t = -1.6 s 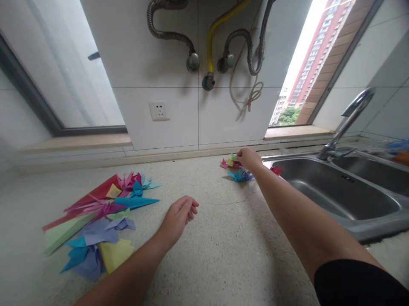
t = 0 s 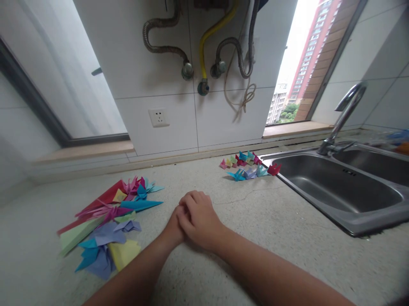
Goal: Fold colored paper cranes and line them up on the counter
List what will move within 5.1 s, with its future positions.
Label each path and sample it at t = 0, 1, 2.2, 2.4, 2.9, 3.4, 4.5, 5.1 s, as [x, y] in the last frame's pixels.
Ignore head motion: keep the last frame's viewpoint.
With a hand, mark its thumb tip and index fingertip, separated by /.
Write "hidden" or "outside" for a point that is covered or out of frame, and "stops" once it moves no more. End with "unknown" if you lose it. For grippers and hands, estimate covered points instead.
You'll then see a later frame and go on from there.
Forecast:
pink paper crane: [131, 187] [131, 187] [131, 187] [131, 187] [131, 186] [155, 172] [205, 198] [206, 202]
right hand: [181, 213]/[180, 206] [189, 203]/[184, 206] [194, 191]/[189, 198] [194, 191]/[189, 198] [191, 194]/[188, 201] [191, 195]/[188, 200] [214, 204]/[210, 199] [214, 208]/[211, 196]

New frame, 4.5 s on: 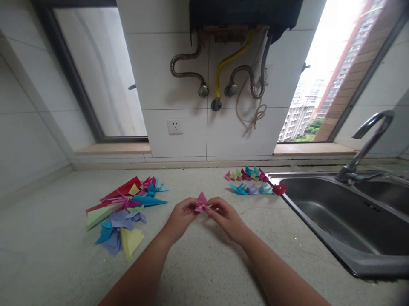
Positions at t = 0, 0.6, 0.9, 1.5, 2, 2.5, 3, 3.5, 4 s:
pink paper crane: [202, 205] [203, 208] [204, 209] [205, 210] [209, 207] [208, 210] [208, 210] [207, 206] [206, 201]
left hand: [202, 212]/[203, 206] [202, 211]/[200, 207] [201, 213]/[202, 208] [202, 213]/[198, 201] [206, 216]/[206, 203] [206, 214]/[204, 207] [205, 212]/[204, 210] [202, 206]/[203, 201] [201, 207]/[196, 194]
right hand: [209, 212]/[207, 207] [209, 215]/[208, 204] [210, 214]/[211, 206] [205, 220]/[206, 203] [209, 214]/[207, 202] [207, 215]/[206, 208] [209, 212]/[206, 211] [211, 208]/[211, 196] [212, 205]/[212, 201]

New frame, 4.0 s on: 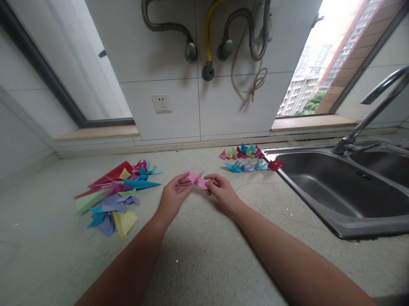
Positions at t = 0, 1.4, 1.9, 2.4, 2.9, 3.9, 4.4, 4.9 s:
pink paper crane: [197, 180] [183, 178] [191, 181] [197, 181] [208, 175] [194, 183] [193, 176] [213, 169]
left hand: [193, 186]/[189, 174] [179, 184]/[181, 180] [193, 184]/[190, 176] [201, 193]/[193, 178] [199, 192]/[193, 179] [194, 185]/[193, 184] [192, 175]/[191, 179] [212, 167]/[212, 168]
right hand: [205, 184]/[205, 180] [209, 179]/[206, 182] [200, 197]/[198, 193] [205, 183]/[206, 183] [214, 174]/[214, 178] [200, 190]/[202, 190] [200, 202]/[203, 205] [200, 205]/[202, 206]

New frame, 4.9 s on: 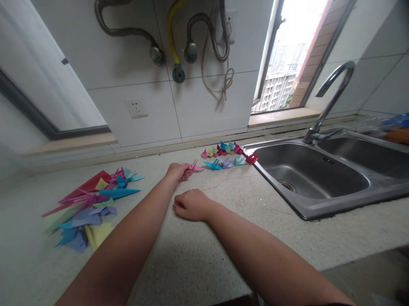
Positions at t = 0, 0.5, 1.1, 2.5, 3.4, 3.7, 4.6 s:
pink paper crane: [193, 168] [200, 169] [201, 168] [203, 168] [202, 169] [204, 169] [206, 169]
left hand: [191, 167]/[192, 168] [198, 168]/[198, 168] [201, 168]/[201, 168] [204, 172]/[204, 174] [200, 169]/[201, 172] [202, 170]/[203, 173] [205, 171]/[205, 175]

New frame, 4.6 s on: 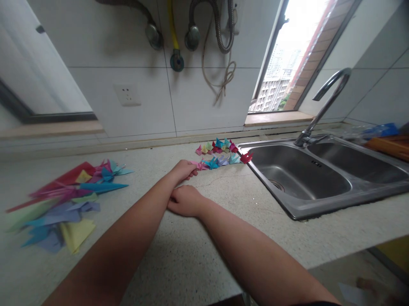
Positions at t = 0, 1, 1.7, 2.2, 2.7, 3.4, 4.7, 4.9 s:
left hand: [199, 167]/[198, 171] [202, 169]/[199, 173] [193, 173]/[193, 177] [180, 185]/[184, 185] [182, 183]/[186, 185] [183, 184]/[186, 186] [240, 183]/[239, 172] [242, 175]/[241, 166]
right hand: [166, 202]/[169, 201] [168, 202]/[168, 199] [169, 204]/[172, 206] [198, 176]/[199, 181] [252, 160]/[248, 157] [255, 161]/[250, 158] [252, 162]/[249, 156] [251, 163]/[248, 157]

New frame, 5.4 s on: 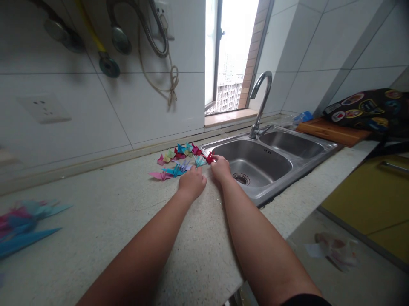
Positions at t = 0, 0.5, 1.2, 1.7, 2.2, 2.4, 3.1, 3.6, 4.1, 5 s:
left hand: [205, 177]/[202, 171] [206, 175]/[203, 165] [207, 174]/[203, 170] [206, 175]/[202, 168] [203, 176]/[199, 170] [203, 176]/[198, 171] [203, 177]/[201, 167] [203, 178]/[203, 169] [159, 183]/[159, 187] [171, 187]/[171, 175]
right hand: [213, 163]/[210, 157] [213, 162]/[208, 156] [212, 165]/[208, 161] [211, 165]/[207, 162] [211, 165]/[207, 164] [210, 165]/[207, 161] [212, 165]/[208, 161] [212, 163]/[208, 160] [202, 166]/[195, 160] [199, 168]/[196, 162]

